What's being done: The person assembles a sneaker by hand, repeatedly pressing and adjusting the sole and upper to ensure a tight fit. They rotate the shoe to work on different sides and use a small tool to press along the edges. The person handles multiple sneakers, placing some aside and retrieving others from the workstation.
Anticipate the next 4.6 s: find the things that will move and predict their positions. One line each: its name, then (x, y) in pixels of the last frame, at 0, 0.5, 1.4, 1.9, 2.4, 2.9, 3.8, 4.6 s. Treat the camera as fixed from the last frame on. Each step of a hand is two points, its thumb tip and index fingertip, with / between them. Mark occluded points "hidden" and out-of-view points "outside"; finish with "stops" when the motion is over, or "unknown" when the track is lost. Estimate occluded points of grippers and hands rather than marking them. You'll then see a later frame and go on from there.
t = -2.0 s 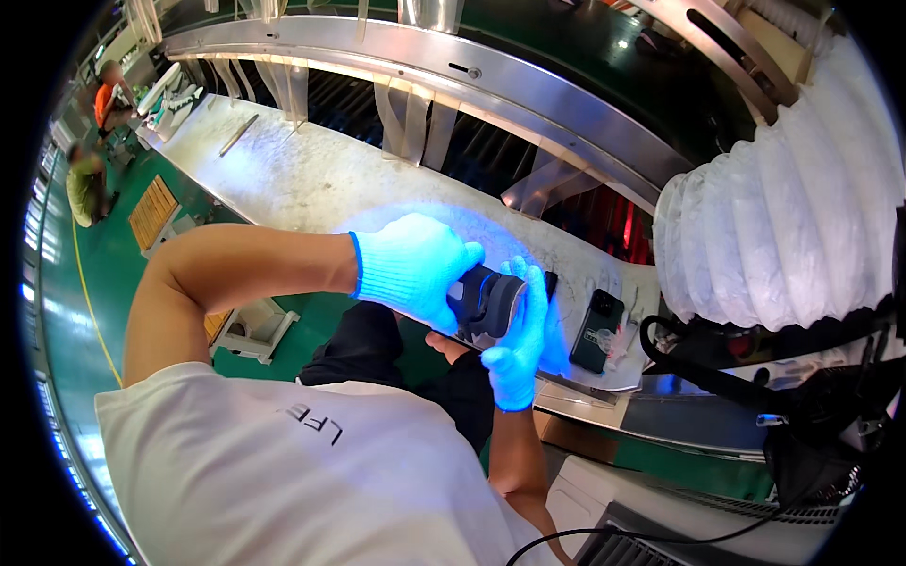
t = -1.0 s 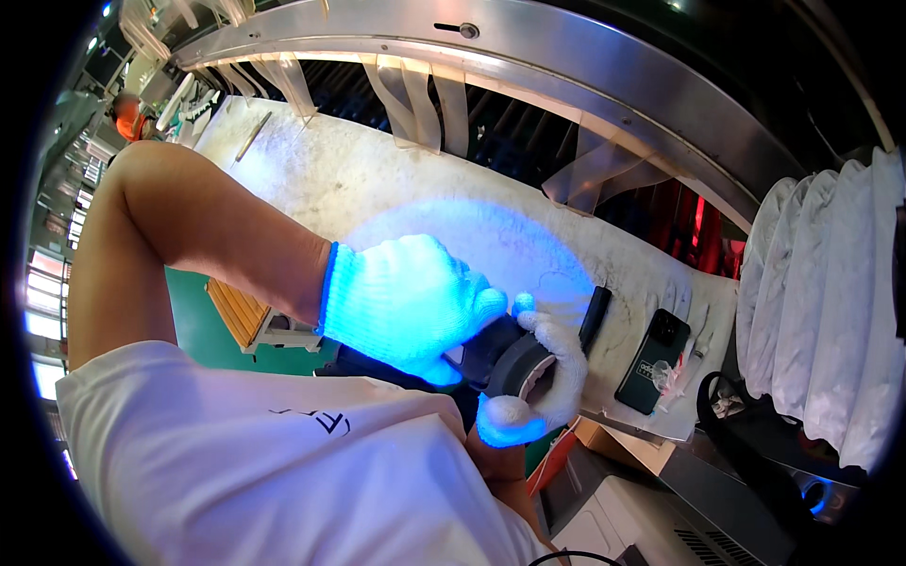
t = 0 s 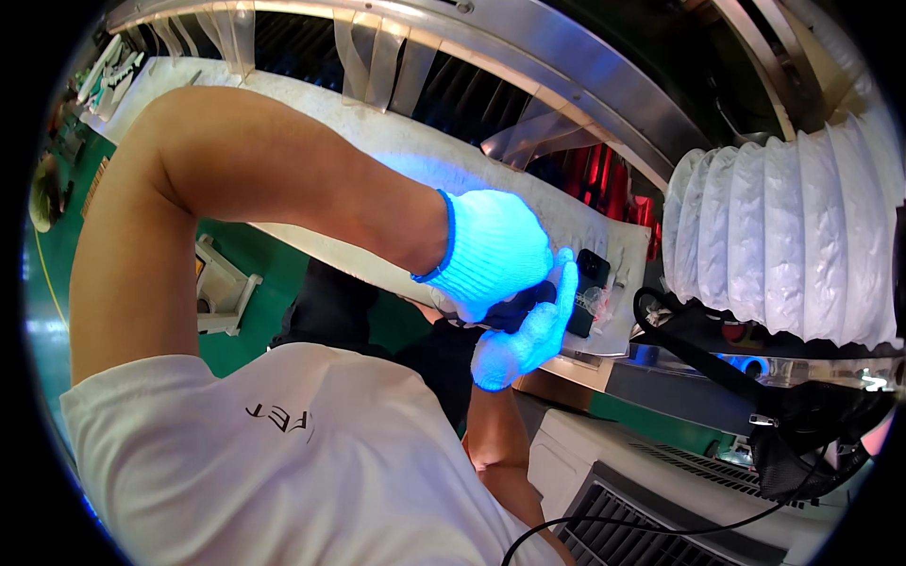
black and grey sneaker: (515, 307) (494, 324) (433, 270) (381, 254) (373, 249) (373, 251) (358, 251) (357, 248)
black-handled metal edge tool: (535, 253) (535, 253) (535, 253) (495, 243) (453, 240) (440, 248) (419, 232) (429, 237)
left hand: (476, 301)/(489, 283) (473, 358)/(495, 316) (414, 336)/(450, 214) (340, 301)/(373, 202) (350, 302)/(381, 206) (366, 301)/(401, 226) (355, 300)/(372, 225) (350, 299)/(360, 221)
right hand: (561, 309)/(564, 261) (530, 338)/(543, 285) (453, 347)/(513, 284) (484, 237)/(502, 227) (492, 185)/(464, 207) (521, 211)/(485, 218) (485, 173)/(456, 191) (483, 180)/(459, 198)

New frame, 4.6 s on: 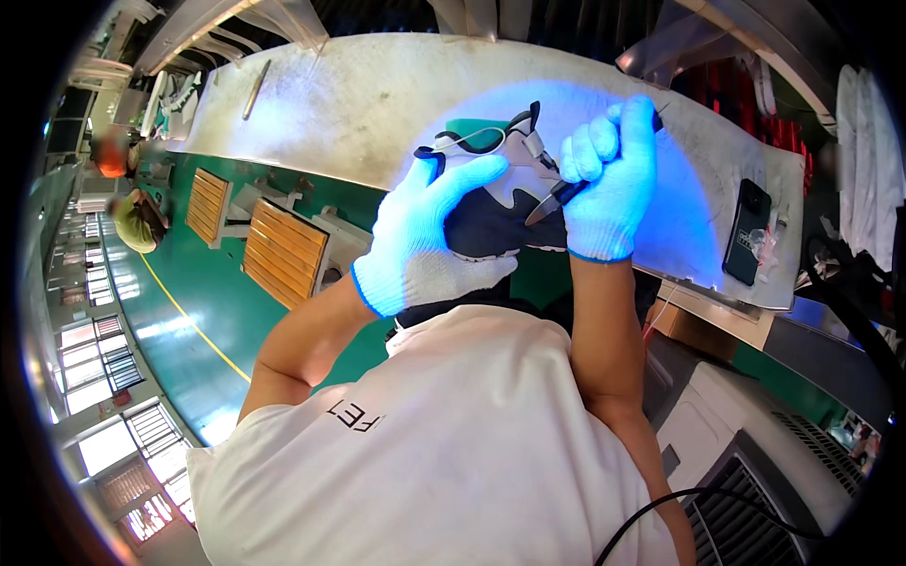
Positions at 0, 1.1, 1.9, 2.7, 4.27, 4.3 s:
black and grey sneaker: (501, 195) (588, 174) (571, 182) (574, 184) (569, 192) (570, 193)
black-handled metal edge tool: (587, 174) (644, 187) (671, 180) (655, 177) (647, 195) (649, 194)
left hand: (498, 255)/(500, 163) (574, 211)/(595, 138) (550, 233)/(597, 121) (581, 240)/(592, 121) (569, 241)/(592, 131) (571, 241)/(592, 132)
right hand: (637, 100)/(613, 124) (641, 142)/(627, 144) (685, 128)/(666, 135) (712, 137)/(663, 142) (694, 141)/(666, 177) (692, 137)/(666, 173)

